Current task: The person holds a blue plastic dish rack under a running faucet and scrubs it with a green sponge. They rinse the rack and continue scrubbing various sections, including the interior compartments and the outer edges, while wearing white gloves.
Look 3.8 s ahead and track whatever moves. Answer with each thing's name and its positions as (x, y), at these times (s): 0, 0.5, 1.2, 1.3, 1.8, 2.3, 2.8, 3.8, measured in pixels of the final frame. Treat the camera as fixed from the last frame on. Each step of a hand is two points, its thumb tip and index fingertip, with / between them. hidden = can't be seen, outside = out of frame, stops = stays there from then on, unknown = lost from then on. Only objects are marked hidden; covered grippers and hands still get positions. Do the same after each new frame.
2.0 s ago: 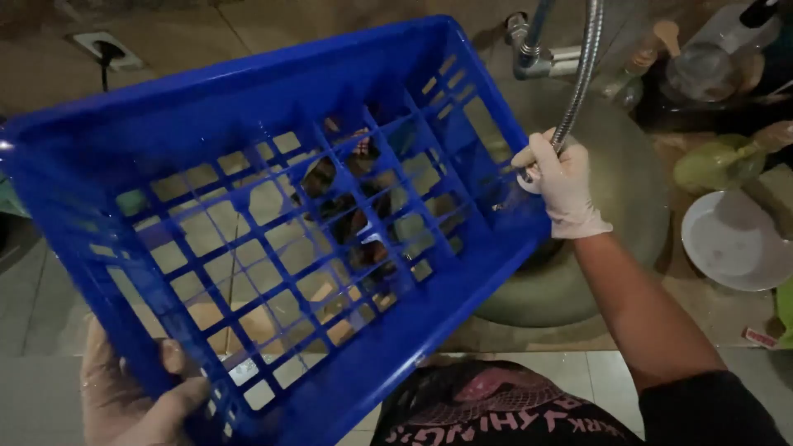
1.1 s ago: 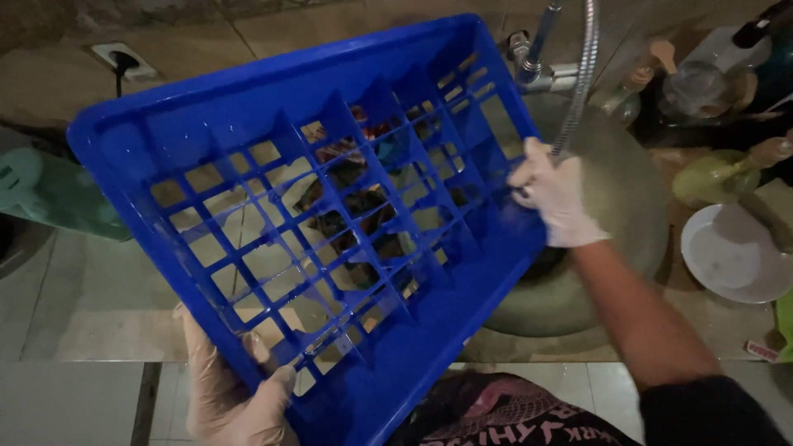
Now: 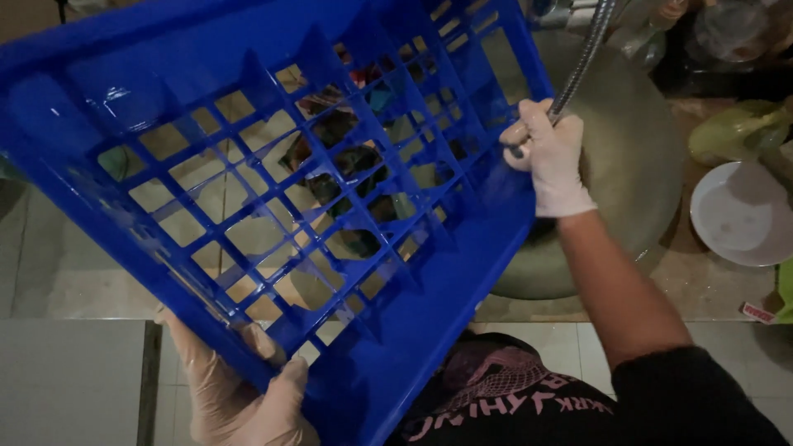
blue plastic dish rack: (304, 186) (306, 188) (307, 209) (311, 212) (287, 219) (332, 244) (387, 234) (419, 245)
flexible faucet hose with spray head: (571, 84) (578, 64) (577, 89) (578, 89) (590, 81) (557, 81) (572, 81) (606, 83)
left hand: (303, 360)/(173, 310) (307, 363)/(179, 316) (329, 370)/(203, 323) (328, 370)/(216, 332) (314, 402)/(173, 368) (399, 400)/(286, 400) (480, 395)/(395, 382) (451, 388)/(380, 390)
right hand: (523, 102)/(525, 128) (528, 81)/(529, 112) (526, 110)/(524, 146) (526, 107)/(520, 146) (540, 103)/(556, 133) (505, 101)/(506, 123) (516, 110)/(511, 144) (568, 106)/(561, 134)

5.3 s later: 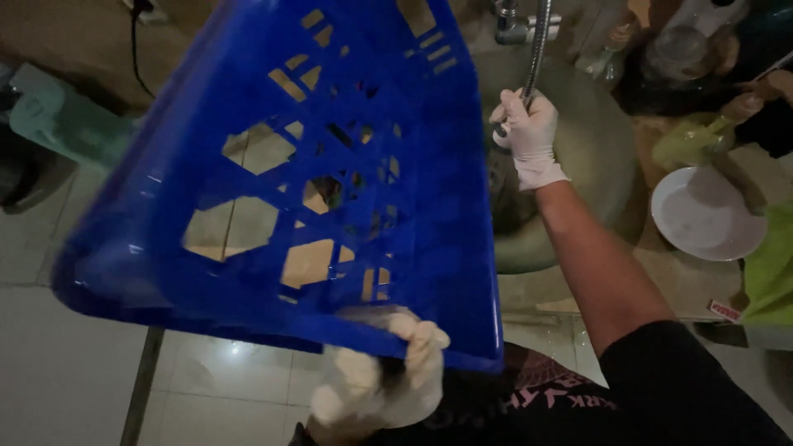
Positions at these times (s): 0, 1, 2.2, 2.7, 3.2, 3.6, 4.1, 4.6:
blue plastic dish rack: (316, 192) (351, 162) (371, 170) (414, 165) (482, 140) (624, 100) (466, 138) (436, 154)
flexible faucet hose with spray head: (534, 72) (543, 66) (558, 75) (561, 73) (553, 49) (552, 75) (561, 77) (555, 70)
left hand: (357, 352)/(411, 343) (499, 279)/(518, 272) (503, 232)/(515, 221) (556, 220)/(567, 205) (661, 223)/(640, 189) outside/(762, 229) (581, 265)/(599, 240) (571, 267)/(581, 249)
right hand: (506, 91)/(501, 112) (504, 100)/(510, 114) (534, 111)/(542, 119) (542, 114)/(548, 124) (540, 121)/(547, 126) (540, 117)/(547, 121) (543, 117)/(551, 123) (535, 109)/(542, 119)

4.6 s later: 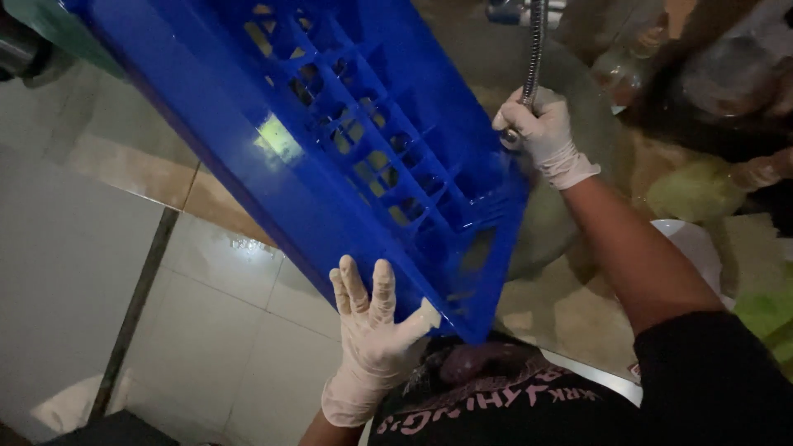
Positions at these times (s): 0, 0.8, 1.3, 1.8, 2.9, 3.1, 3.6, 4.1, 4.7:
blue plastic dish rack: (328, 149) (330, 143) (325, 138) (328, 120) (231, 130) (236, 134) (266, 161) (286, 157) (296, 149)
flexible faucet hose with spray head: (533, 68) (537, 66) (523, 68) (525, 56) (580, 47) (580, 44) (617, 25) (616, 23) (611, 32)
left hand: (442, 302)/(446, 291) (461, 306)/(443, 290) (436, 316)/(408, 279) (373, 237)/(320, 186) (253, 189)/(205, 218) (212, 215)/(189, 218) (183, 245)/(176, 206) (179, 248)/(174, 208) (188, 235)/(188, 206)
right hand: (500, 109)/(502, 123) (503, 99)/(500, 112) (484, 112)/(484, 121) (485, 104)/(484, 109) (543, 65)/(542, 92) (543, 59)/(529, 103) (615, 19)/(580, 69) outside/(614, 32) outside/(594, 50)

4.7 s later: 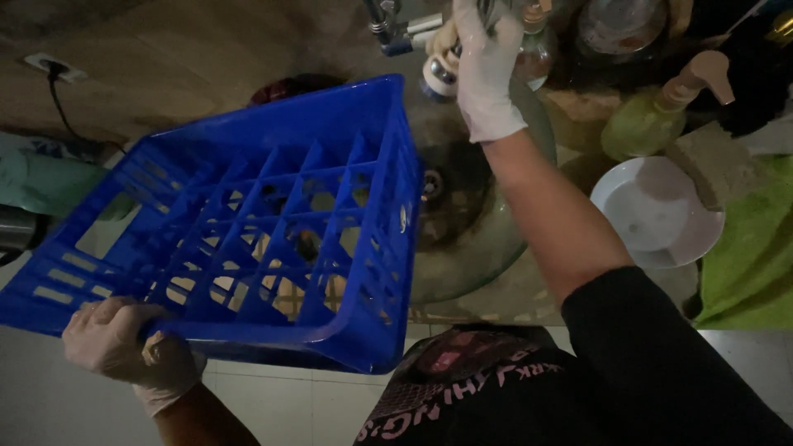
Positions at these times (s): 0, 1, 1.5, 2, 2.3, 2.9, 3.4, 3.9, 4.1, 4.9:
blue plastic dish rack: (242, 229) (254, 226) (243, 225) (240, 223) (239, 230) (257, 223) (277, 207) (303, 207) (303, 206) (309, 203)
flexible faucet hose with spray head: (468, 27) (462, 62) (462, 62) (430, 72) (434, 63) (458, 38) stops
left hand: (161, 341)/(165, 314) (180, 342)/(176, 319) (186, 323)/(174, 315) (184, 326)/(180, 315) (185, 330)/(175, 323) (261, 351)/(252, 328) (269, 319)/(279, 329) (295, 305)/(312, 323) (299, 302)/(313, 313) (302, 301)/(310, 320)
right hand: outside/(452, 50) (411, 113)/(412, 112) (485, 105)/(473, 109) (416, 153)/(412, 101) (415, 133)/(415, 95) (475, 159)/(462, 162) (691, 137)/(688, 133) outside/(433, 8) (429, 15)/(426, 0) (453, 76)/outside

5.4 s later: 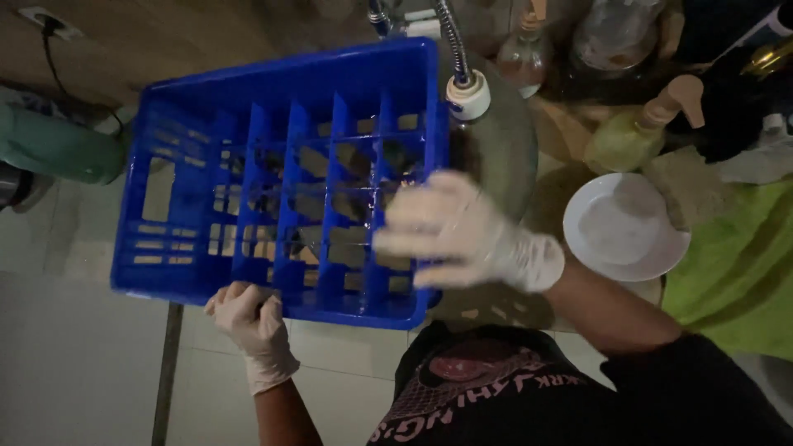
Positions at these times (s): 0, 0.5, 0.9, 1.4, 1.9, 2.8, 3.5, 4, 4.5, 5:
blue plastic dish rack: (283, 192) (289, 192) (292, 185) (299, 184) (301, 186) (293, 184) (290, 181) (285, 186) (279, 190) (288, 187)
green and yellow sponge: (688, 183) (688, 183) (688, 183) (476, 155) (454, 164) (459, 156) (467, 181) (467, 194) (458, 183) (454, 215)
left hand: (274, 307)/(278, 309) (429, 303)/(418, 252) (426, 302)/(421, 251) (422, 306)/(416, 260) (424, 308)/(419, 257) stops
right hand: (415, 260)/(392, 229) (664, 173)/(688, 170) (688, 188)/(732, 173) (483, 182)/(487, 129) (466, 174)/(455, 140) (488, 165)/(442, 138) (474, 185)/(450, 162) (465, 205)/(451, 175) (449, 192)/(431, 171) (453, 210)/(441, 180)

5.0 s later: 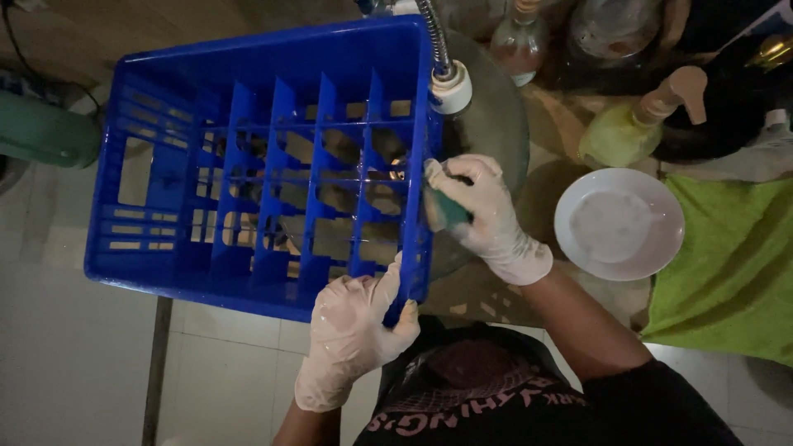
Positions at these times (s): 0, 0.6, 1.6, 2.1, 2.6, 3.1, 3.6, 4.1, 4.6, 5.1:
green and yellow sponge: (444, 207) (459, 205) (440, 235) (457, 157) (438, 140) (439, 175) (440, 221) (432, 165) (435, 157) (431, 180)
right hand: (442, 202)/(430, 171) (460, 214)/(443, 186) (437, 234)/(434, 206) (452, 186)/(458, 124) (429, 129)/(437, 133) (443, 191)/(439, 131) (441, 227)/(436, 192) (443, 198)/(430, 163) (441, 174)/(432, 160) (436, 179)/(425, 173)

